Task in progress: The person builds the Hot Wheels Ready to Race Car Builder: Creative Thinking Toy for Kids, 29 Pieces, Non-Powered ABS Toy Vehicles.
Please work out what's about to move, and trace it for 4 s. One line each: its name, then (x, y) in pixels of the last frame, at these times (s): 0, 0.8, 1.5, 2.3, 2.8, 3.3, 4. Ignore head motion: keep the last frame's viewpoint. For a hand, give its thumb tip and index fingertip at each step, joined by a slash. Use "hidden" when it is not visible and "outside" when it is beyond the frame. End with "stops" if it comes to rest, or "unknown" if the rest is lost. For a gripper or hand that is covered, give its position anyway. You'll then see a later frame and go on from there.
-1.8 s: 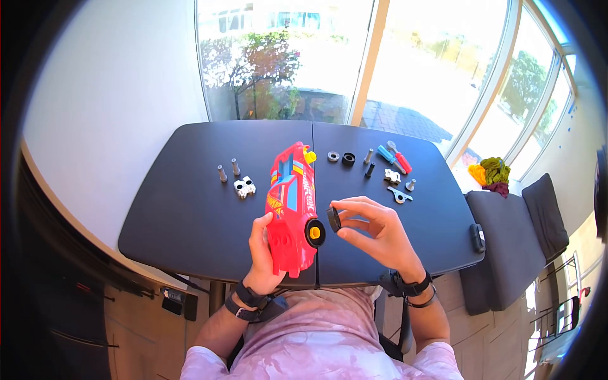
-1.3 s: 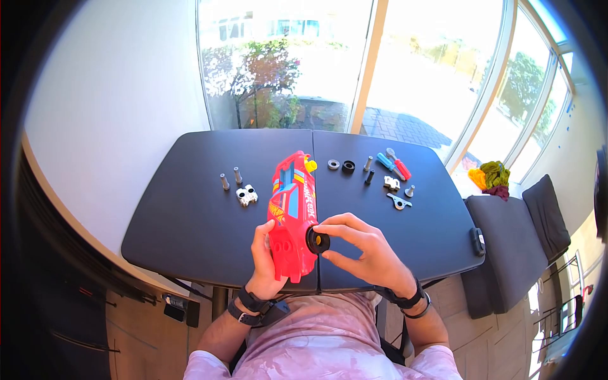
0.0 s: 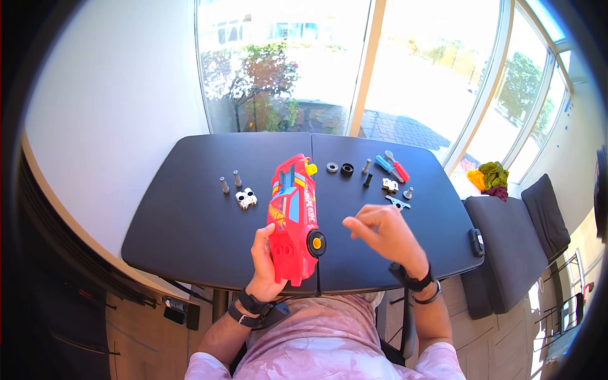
black plastic bolt: (368, 180) (359, 178) (322, 242) stops
right hand: (348, 225)/(357, 227) (362, 184)/(358, 179) (325, 247)/(330, 234) (335, 250)/(331, 236) (346, 250)/(330, 235) (343, 248)/(331, 233) (324, 251)/(328, 238)

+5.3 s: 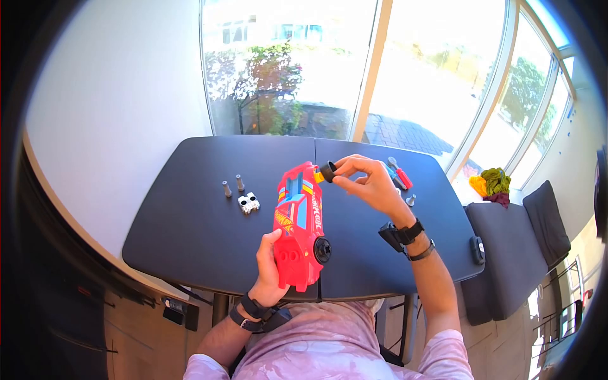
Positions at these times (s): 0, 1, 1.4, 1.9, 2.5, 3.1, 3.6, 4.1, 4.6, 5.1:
gray wheel rim ring: (334, 175) (334, 175) (334, 164) (343, 165) (328, 176) (329, 175) (328, 175) (328, 174) (323, 175) (322, 174)
right hand: (337, 180)/(338, 175) (338, 175)/(331, 165) (333, 174)/(330, 162) (340, 177)/(333, 156) (330, 186)/(318, 166) (327, 186)/(320, 166) (329, 185)/(322, 167) (327, 184)/(324, 169) (361, 155)/(359, 150) (366, 171)/(363, 169)

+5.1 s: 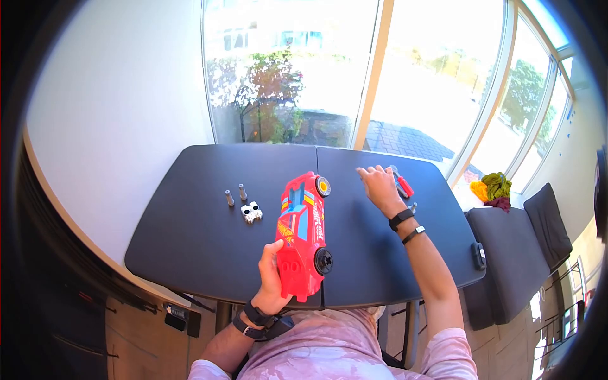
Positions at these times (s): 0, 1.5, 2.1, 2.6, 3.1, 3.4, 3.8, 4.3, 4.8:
right hand: (367, 180)/(364, 178) (356, 191)/(341, 181) (358, 189)/(342, 181) (336, 195)/(334, 182) (333, 192)/(340, 187) (332, 191)/(341, 188) (333, 192)/(343, 190) (341, 193)/(349, 220) (338, 236)/(337, 240)

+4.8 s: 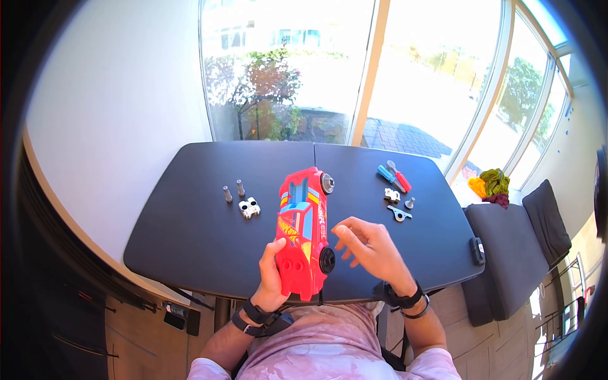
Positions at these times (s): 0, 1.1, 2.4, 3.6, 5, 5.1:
red toy car body: (302, 232) (327, 232) stops
gray plastic bolt: (331, 183) (354, 192) stops
chrome engine piece with two holes: (249, 207) (251, 207) (336, 264) stops
gray plastic bolt: (227, 194) (227, 194) (227, 194) hidden (328, 266) (327, 266)
left hand: (280, 238)/(302, 232) (252, 206)/(246, 201) (334, 272)/(331, 259) (221, 215)/(218, 207) (325, 275)/(334, 260) (323, 276)/(333, 260)
right hand: (337, 230)/(336, 234) (355, 239)/(337, 231) stops

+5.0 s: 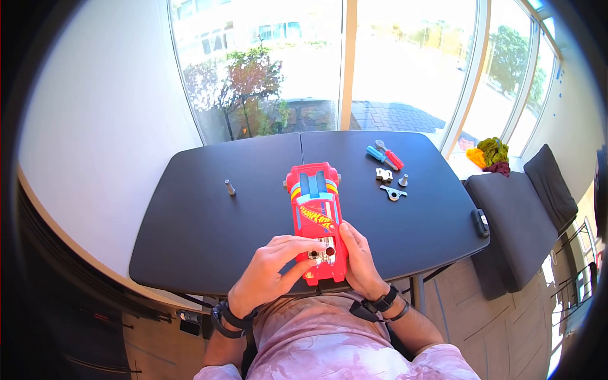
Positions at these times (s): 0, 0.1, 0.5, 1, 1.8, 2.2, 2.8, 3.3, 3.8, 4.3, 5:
gray plastic bolt: (230, 187) (230, 187) (230, 187) (230, 187) (230, 187) (230, 187) (230, 187) (230, 187) (230, 187) (239, 188) (252, 189)
left hand: (313, 263)/(319, 246) (312, 264)/(319, 247) (321, 264)/(325, 245) (320, 262)/(313, 241) (322, 262)/(324, 242) (322, 262)/(321, 234) (319, 264)/(316, 244) (317, 262)/(313, 246) (316, 262)/(315, 246) (250, 194)/(258, 183) (255, 199)/(257, 185)

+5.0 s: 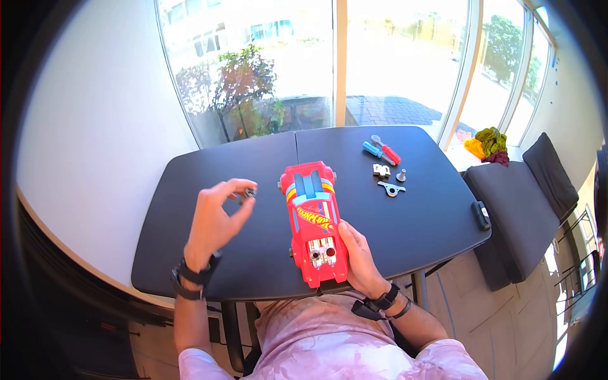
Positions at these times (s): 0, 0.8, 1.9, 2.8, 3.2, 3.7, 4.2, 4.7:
gray plastic bolt: (247, 194) (329, 258) stops
left hand: (250, 203)/(252, 189) (335, 266)/(333, 247) (336, 261)/(332, 241) (333, 267)/(332, 248) (332, 263)/(332, 247) (331, 263)/(330, 248) (331, 265)/(330, 248) (288, 226)/(281, 209)

